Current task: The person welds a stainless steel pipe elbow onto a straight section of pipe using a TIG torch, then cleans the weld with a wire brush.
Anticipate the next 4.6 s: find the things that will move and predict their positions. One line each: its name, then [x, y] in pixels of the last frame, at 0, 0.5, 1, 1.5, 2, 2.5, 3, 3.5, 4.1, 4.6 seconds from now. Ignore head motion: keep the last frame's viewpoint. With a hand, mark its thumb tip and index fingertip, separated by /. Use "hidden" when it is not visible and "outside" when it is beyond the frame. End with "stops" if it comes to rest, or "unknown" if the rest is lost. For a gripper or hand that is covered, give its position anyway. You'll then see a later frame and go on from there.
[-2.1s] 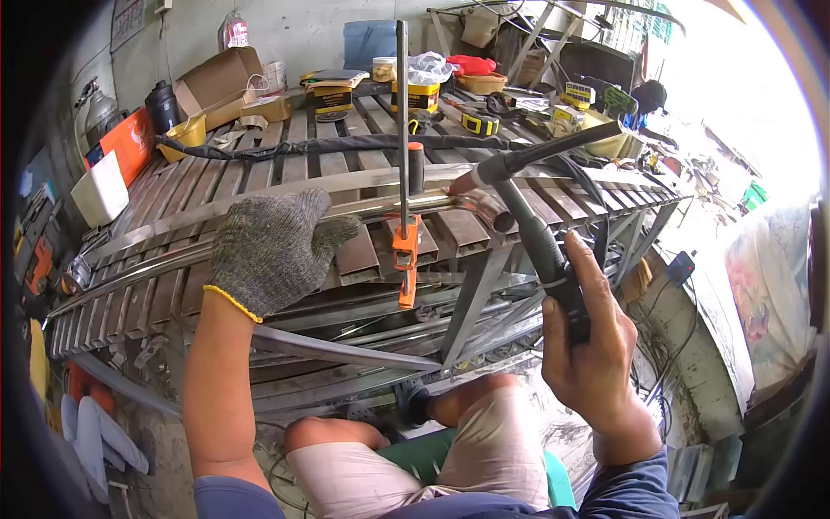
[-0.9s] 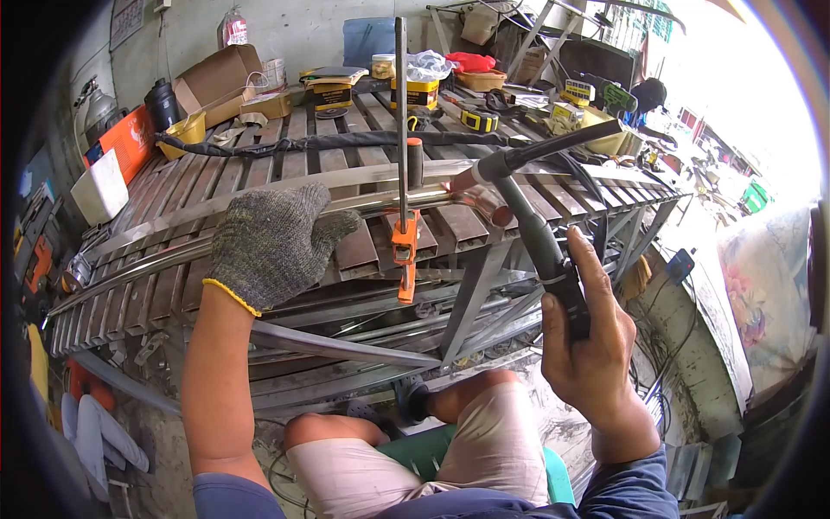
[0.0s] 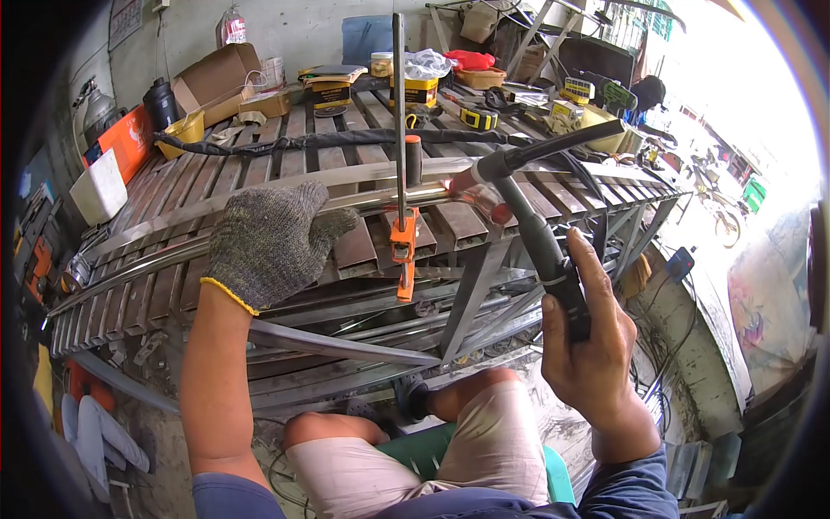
TIG welding torch: [534, 231] [533, 231] [532, 234] [530, 237] [552, 244] [526, 240] stops
left hand: [343, 219]/[312, 203] [346, 218]/[311, 205] [338, 222]/[311, 200] [343, 220]/[310, 206] [332, 210]/[314, 209] [311, 220]/[330, 208] [306, 222]/[329, 210] [320, 219]/[329, 207] [307, 224]/[330, 210] [311, 225]/[331, 208]
right hand: [557, 298]/[581, 231] [557, 301]/[579, 233] [556, 306]/[574, 241] [554, 307]/[575, 241] [563, 318]/[603, 260] [543, 311]/[569, 252] [538, 306]/[561, 248] [541, 305]/[567, 243] [542, 306]/[564, 247] [542, 301]/[566, 240]

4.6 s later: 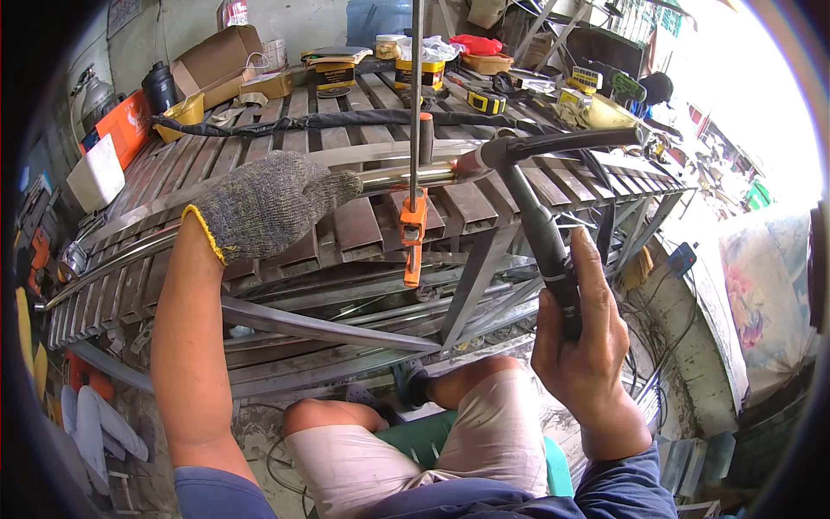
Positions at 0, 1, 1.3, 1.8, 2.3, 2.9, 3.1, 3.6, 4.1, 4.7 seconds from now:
TIG welding torch: [538, 222] [538, 225] [538, 227] [538, 228] [538, 230] [539, 232] [540, 234] [580, 295] [465, 397] [466, 399]
stainless steel pipe with elbow: [370, 180] [370, 180] [370, 180] [370, 181] [370, 181] [370, 181] [368, 181] [359, 182] [348, 184] [357, 182]
left hand: [314, 206]/[335, 188] [313, 202]/[332, 190] [312, 201]/[331, 190] [319, 202]/[326, 194] [309, 203]/[327, 191] [325, 218]/[324, 183] [311, 207]/[325, 190] [343, 197]/[314, 186] [347, 206]/[315, 176] [338, 197]/[316, 182]
right hand: [555, 289]/[585, 227] [554, 298]/[577, 240] [554, 297]/[580, 239] [554, 295]/[583, 237] [554, 298]/[583, 240] [553, 299]/[583, 243] [555, 300]/[607, 243] [563, 342]/[627, 303] [491, 411]/[492, 376] [490, 410]/[491, 375]

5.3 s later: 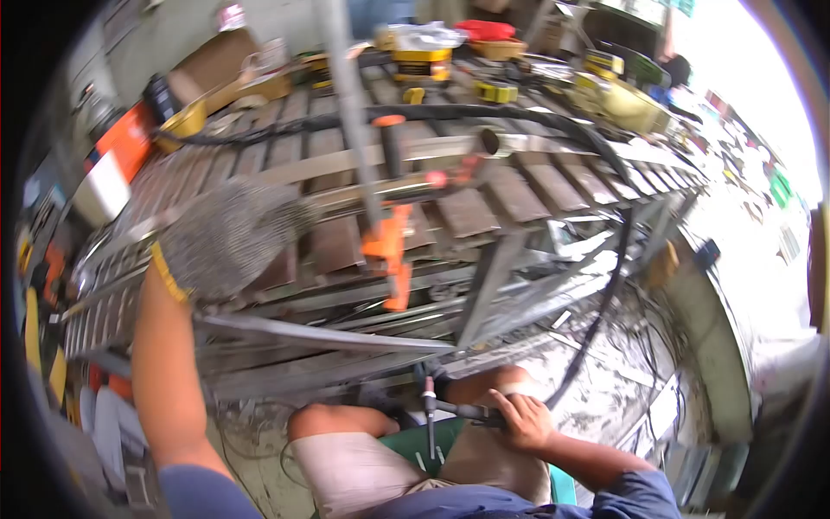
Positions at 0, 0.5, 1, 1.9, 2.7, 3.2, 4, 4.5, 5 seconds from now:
TIG welding torch: [469, 411] [454, 405] [448, 414] [469, 413] [476, 409] [484, 410] [576, 257] [617, 260] [612, 255]
stainless steel pipe with elbow: [331, 201] [280, 186] [284, 184] [196, 274] [156, 304] [134, 321] [374, 246] [320, 198] [302, 206]
left hand: [264, 243]/[285, 212] [276, 207]/[287, 175] [253, 222]/[260, 188] [325, 246]/[311, 199] [333, 307]/[281, 242] [269, 284]/[199, 235] [466, 326]/[478, 300] [308, 222]/[294, 194] [304, 230]/[291, 198]
right hand: [494, 429]/[492, 388] [491, 426]/[495, 392] [495, 421]/[498, 394] [492, 425]/[500, 394] [492, 422]/[499, 398] [500, 425]/[506, 400] [563, 312]/[624, 274] [599, 304]/[643, 282] [585, 305]/[637, 281]

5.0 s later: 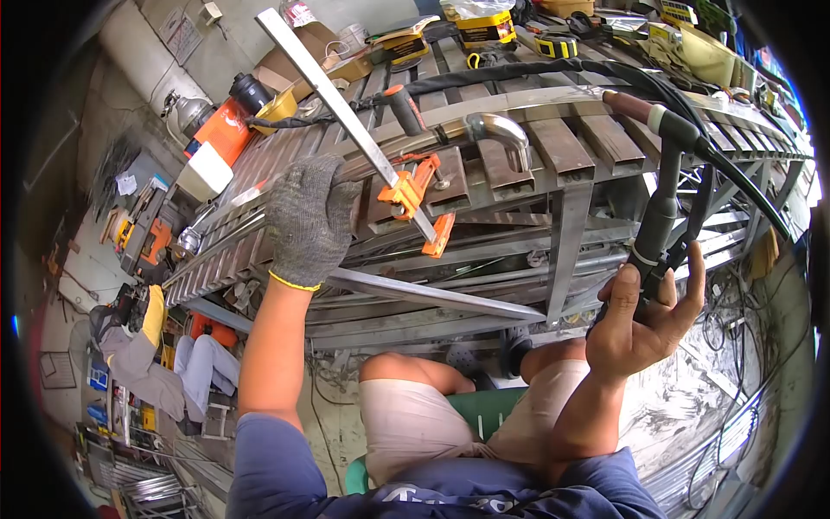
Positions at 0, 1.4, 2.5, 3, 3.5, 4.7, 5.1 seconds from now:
TIG welding torch: [661, 210] [697, 221] [715, 223] [724, 257] [660, 291] [658, 340] [667, 342]
stainless steel pipe with elbow: [348, 167] [364, 154] [329, 178] [329, 178] [329, 178] [396, 155] [401, 151]
left hand: [350, 186]/[338, 162] [360, 176]/[382, 146] [344, 128]/[351, 102] [255, 146]/[254, 131] [404, 112]/[410, 103] [361, 5]/[420, 42] [395, 2]/[426, 39]
right hand: [628, 268]/[695, 247] [647, 278]/[710, 269] [668, 273]/[726, 272] [664, 295]/[730, 270] [587, 323]/[616, 308] [583, 328]/[603, 318] [595, 328]/[618, 316]

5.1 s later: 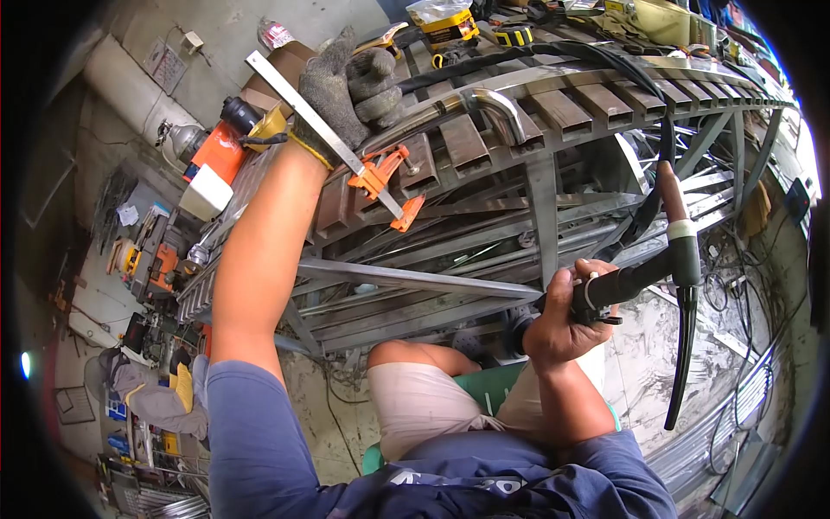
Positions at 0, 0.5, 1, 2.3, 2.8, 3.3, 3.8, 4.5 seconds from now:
TIG welding torch: [633, 279] [652, 248] [571, 326] [566, 14] [582, 39] stops
stainless steel pipe with elbow: [370, 145] [309, 174] [305, 179] [359, 196] [345, 194] [339, 168] stops
dark rag with yellow edge: hidden hidden hidden hidden hidden outside [451, 174] [430, 114]
left hand: [349, 29]/[376, 55] [285, 173]/[275, 153] [257, 243]/[247, 214] [279, 223]/[260, 209] [280, 221]/[262, 205] [325, 177]/[311, 156] [342, 180]/[319, 160] [341, 179]/[322, 160]
right hand: [560, 275]/[580, 261] [599, 284]/[620, 266] [594, 356]/[594, 330] [583, 17]/[579, 10] [632, 51]/[644, 49] outside [452, 187]/[465, 165] [431, 139]/[428, 103]

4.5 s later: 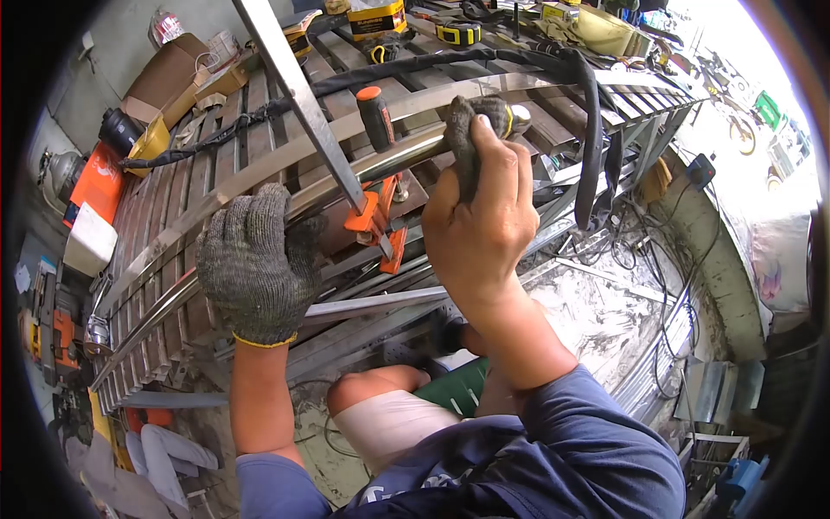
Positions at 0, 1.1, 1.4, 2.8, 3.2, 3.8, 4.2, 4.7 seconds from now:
stainless steel pipe with elbow: [305, 200] [302, 191] [298, 191] [296, 194] [304, 189] [276, 213] [248, 233] [235, 225]
dark rag with yellow edge: [469, 132] [444, 209] [547, 195] [430, 145] [688, 150] [609, 36] hidden hidden
left hand: [310, 215]/[277, 188] [307, 215]/[277, 190] [309, 214]/[278, 191] [317, 214]/[276, 189] [306, 217]/[273, 195] [309, 213]/[276, 189] [266, 258]/[217, 214] [101, 363]/[108, 357]
right hand: [460, 163]/[477, 119] [452, 229]/[448, 191] [546, 213]/[561, 180] [413, 199]/[410, 141] [706, 148]/[702, 120] [616, 39]/[619, 21] [676, 100]/[682, 74] [761, 175]/[770, 156]

